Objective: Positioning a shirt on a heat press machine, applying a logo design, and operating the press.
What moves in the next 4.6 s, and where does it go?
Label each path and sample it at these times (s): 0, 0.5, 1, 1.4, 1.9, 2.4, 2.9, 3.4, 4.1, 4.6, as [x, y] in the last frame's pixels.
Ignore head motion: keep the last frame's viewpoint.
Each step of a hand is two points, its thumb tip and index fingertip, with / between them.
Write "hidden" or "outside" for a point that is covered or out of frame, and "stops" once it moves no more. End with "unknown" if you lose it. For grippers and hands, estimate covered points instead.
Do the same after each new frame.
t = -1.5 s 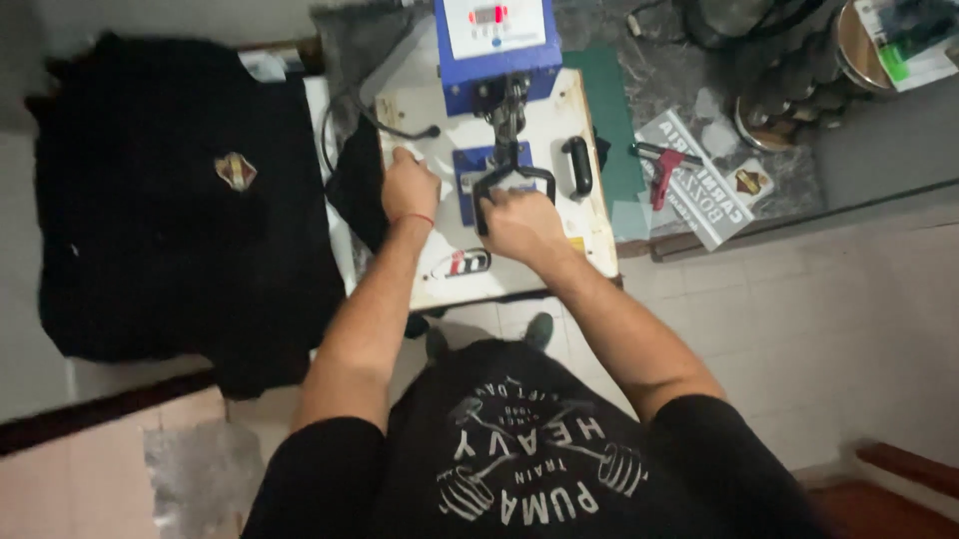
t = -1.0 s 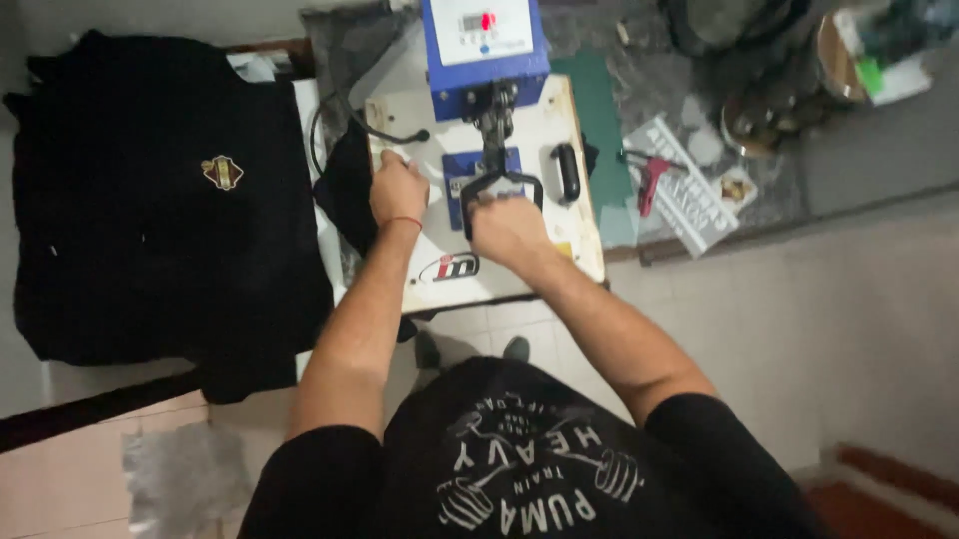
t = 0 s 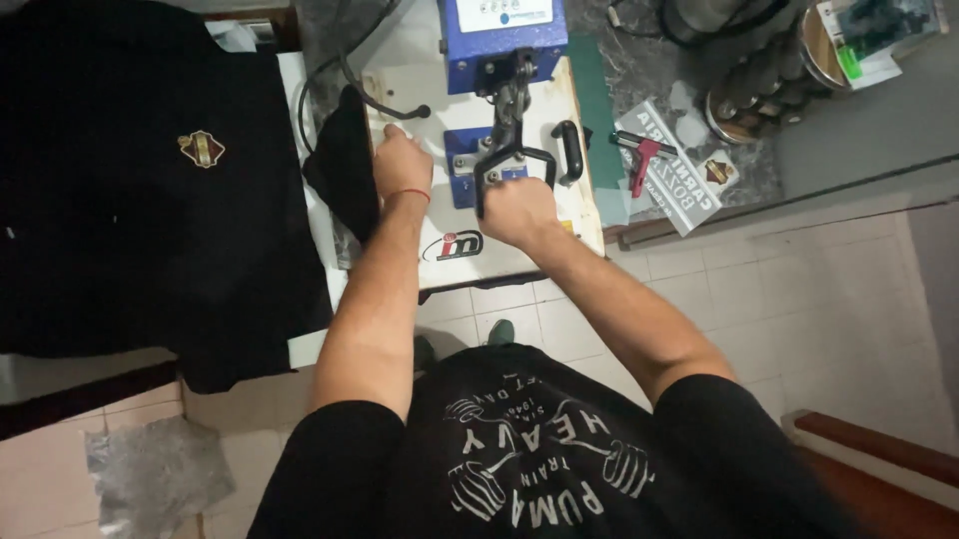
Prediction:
white and blue heat press head: [484, 166] [483, 164] [476, 172] [486, 164] [491, 155] [490, 155] [547, 124] [581, 40] outside [566, 35]
black heat press lever handle: [512, 151] [537, 174] [535, 177] [545, 131] [535, 67] [530, 35] [530, 35] hidden hidden hidden
left hand: [415, 135]/[397, 134] [419, 133]/[400, 132] [406, 119]/[395, 126] [406, 127]/[405, 131] [409, 123]/[404, 126] [413, 125]/[402, 127] [500, 142]/[474, 137] [575, 102]/[544, 103] [576, 57]/[580, 49] [626, 111]/[590, 85]
right hand: [486, 207]/[497, 206] [505, 257]/[521, 242] [512, 226]/[528, 243] [565, 108]/[572, 140] unknown

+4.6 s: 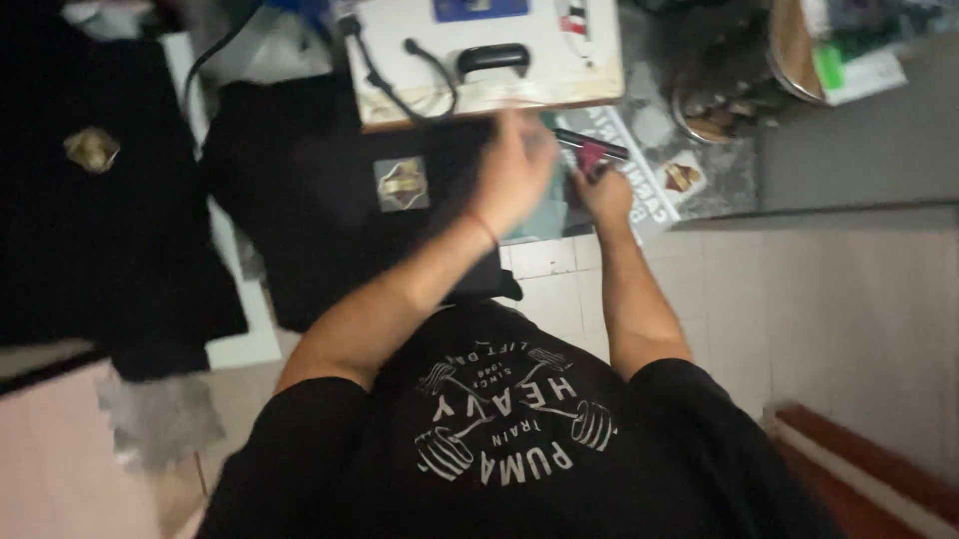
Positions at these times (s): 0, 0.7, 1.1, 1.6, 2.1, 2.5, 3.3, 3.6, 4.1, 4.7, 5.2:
hand roller with pink handle: [592, 154] [437, 216] [378, 161] [412, 197] [420, 210] [384, 170] [386, 176] [410, 202] [396, 184] [385, 174] [409, 201]
left hand: [548, 145]/[511, 106] [358, 276]/[362, 268] [347, 274]/[350, 266] [343, 275]/[346, 268] [339, 275]/[342, 267] [340, 273]/[343, 267] [320, 133]/[300, 107] [326, 123]/[301, 103] [333, 116]/[306, 112] [322, 121]/[295, 108] [318, 248]/[311, 247]
right hand: [577, 168]/[597, 177] [459, 237]/[465, 217] [403, 186]/[412, 167] [436, 218]/[443, 201] [442, 231]/[450, 213] [408, 191]/[417, 173] [409, 197]/[414, 177] [433, 220]/[438, 206] [417, 206]/[423, 190] [403, 194]/[410, 177] [429, 221]/[438, 203]

